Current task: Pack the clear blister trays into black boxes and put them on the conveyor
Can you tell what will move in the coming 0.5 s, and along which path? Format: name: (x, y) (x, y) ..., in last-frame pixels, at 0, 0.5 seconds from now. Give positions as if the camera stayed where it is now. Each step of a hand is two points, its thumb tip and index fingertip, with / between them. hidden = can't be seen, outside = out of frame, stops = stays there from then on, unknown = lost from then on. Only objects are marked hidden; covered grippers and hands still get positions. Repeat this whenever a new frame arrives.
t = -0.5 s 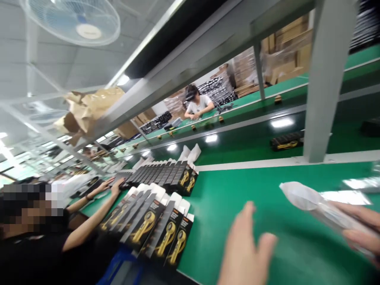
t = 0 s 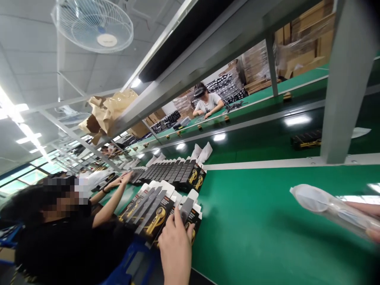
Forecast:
black and gold box: (183, 218) (291, 225)
left hand: (188, 223)/(179, 210) (300, 250)/(277, 212)

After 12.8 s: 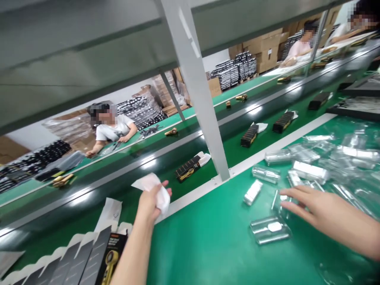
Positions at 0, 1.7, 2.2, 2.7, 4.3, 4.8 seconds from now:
white wrapped product: (154, 192) (258, 232) (262, 218) (287, 265) hidden hidden
clear blister tray: (281, 203) (272, 240) (277, 224) (300, 259) hidden hidden
black and gold box: hidden outside (123, 273) outside (190, 179) (190, 179)
white wrapped product: (110, 215) (110, 215) (110, 215) (110, 215) (163, 190) (181, 253)
clear blister tray: (270, 230) (270, 230) (270, 230) hidden hidden (253, 218)
left hand: (160, 181)/(164, 183) (231, 280)/(210, 240) (140, 279)/(129, 255) outside/(222, 269) (169, 182)/(168, 184) (178, 223)/(186, 224)
right hand: (285, 203)/(279, 195) (267, 252)/(253, 222) (275, 221)/(262, 207) (286, 251)/(273, 253) unknown

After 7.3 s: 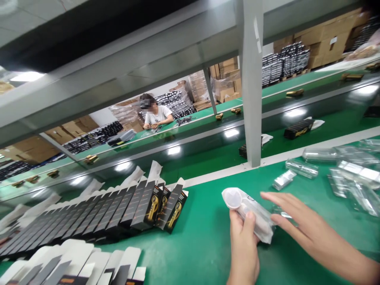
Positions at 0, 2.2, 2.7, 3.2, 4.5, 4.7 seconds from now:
white wrapped product: (154, 172) (154, 172) (186, 163) (252, 183) hidden (285, 198)
clear blister tray: hidden hidden hidden (252, 196) hidden (294, 206)
black and gold box: (176, 211) (176, 211) (176, 211) (176, 211) (168, 195) (235, 213)
left hand: (254, 211)/(243, 199) (198, 149)/(194, 147) (188, 161)/(189, 163) (229, 183)/(246, 179) (178, 205)/(173, 191) (232, 223)/(220, 198)

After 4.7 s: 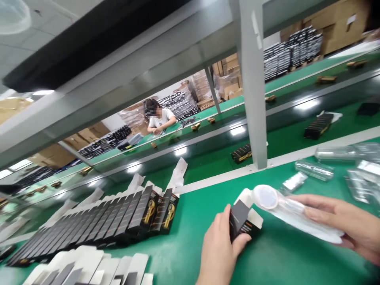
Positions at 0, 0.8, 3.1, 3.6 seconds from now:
white wrapped product: (291, 212) (314, 239) hidden hidden
clear blister tray: (304, 214) (328, 237) hidden hidden
black and gold box: (240, 219) (262, 245) (237, 152) (237, 152)
white wrapped product: (178, 173) (178, 173) hidden (263, 205)
left hand: (237, 231)/(224, 204) (285, 274)/(258, 226) unknown
right hand: (299, 205)/(286, 205) (330, 242)/(312, 232) unknown

